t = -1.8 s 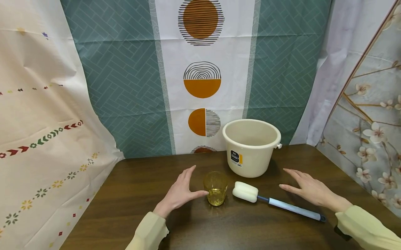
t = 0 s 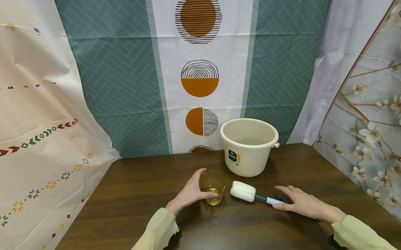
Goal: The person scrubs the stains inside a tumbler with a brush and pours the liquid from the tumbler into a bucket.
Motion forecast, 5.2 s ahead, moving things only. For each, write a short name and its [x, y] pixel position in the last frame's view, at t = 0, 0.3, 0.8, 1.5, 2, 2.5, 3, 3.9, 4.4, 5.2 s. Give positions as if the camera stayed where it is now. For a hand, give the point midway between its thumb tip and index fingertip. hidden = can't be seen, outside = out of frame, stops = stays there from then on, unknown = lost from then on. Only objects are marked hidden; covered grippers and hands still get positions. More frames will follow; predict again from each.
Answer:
blue-handled brush with white sponge head: [273, 202] [273, 202] [273, 202] [273, 202] [272, 199] [274, 194] [274, 183] [266, 169] [259, 165] [248, 163]
right hand: [274, 196] [273, 200] [275, 203] [276, 207] [278, 206] [280, 200] [280, 188] [272, 174] [266, 168] [256, 163]

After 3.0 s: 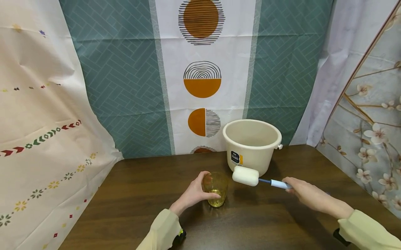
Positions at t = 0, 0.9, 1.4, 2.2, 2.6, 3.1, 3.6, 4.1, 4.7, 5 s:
blue-handled brush with white sponge head: [278, 184] [269, 170] [262, 166] [251, 164] [248, 165] [243, 164] [238, 164] [235, 165] [231, 168] [228, 168]
right hand: [283, 189] [275, 175] [269, 169] [259, 164] [255, 165] [250, 163] [244, 159] [240, 160] [234, 161] [232, 161]

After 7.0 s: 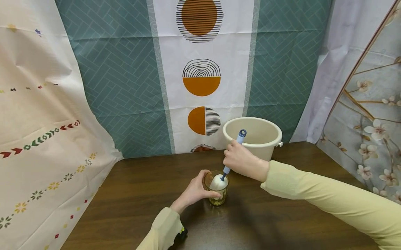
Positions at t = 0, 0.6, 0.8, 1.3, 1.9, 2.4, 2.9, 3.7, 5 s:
blue-handled brush with white sponge head: [228, 167] [230, 165] [232, 165] [236, 161] [236, 159] [236, 160] [234, 160] [236, 158] [230, 165]
right hand: [230, 160] [233, 160] [234, 161] [240, 157] [240, 156] [241, 156] [238, 156] [241, 155] [235, 158]

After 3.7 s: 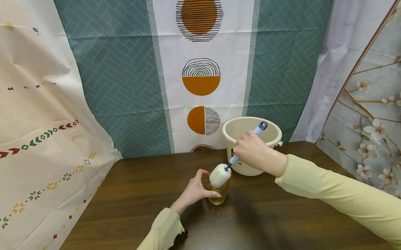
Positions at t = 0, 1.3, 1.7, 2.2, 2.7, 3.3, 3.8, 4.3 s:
blue-handled brush with white sponge head: [236, 158] [230, 165] [229, 168] [232, 168] [231, 165] [235, 163] [234, 165] [231, 164]
right hand: [241, 155] [235, 158] [232, 161] [235, 162] [234, 159] [240, 157] [238, 159] [234, 157]

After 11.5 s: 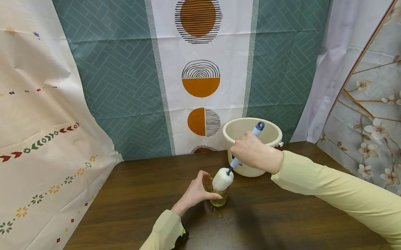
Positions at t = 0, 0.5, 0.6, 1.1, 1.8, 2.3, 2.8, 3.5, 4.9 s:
blue-handled brush with white sponge head: [237, 160] [236, 162] [235, 162] [232, 163] [230, 165] [229, 169] [229, 169] [232, 167] [235, 163]
right hand: [240, 156] [239, 157] [239, 157] [235, 158] [232, 160] [230, 162] [230, 162] [235, 160] [237, 155]

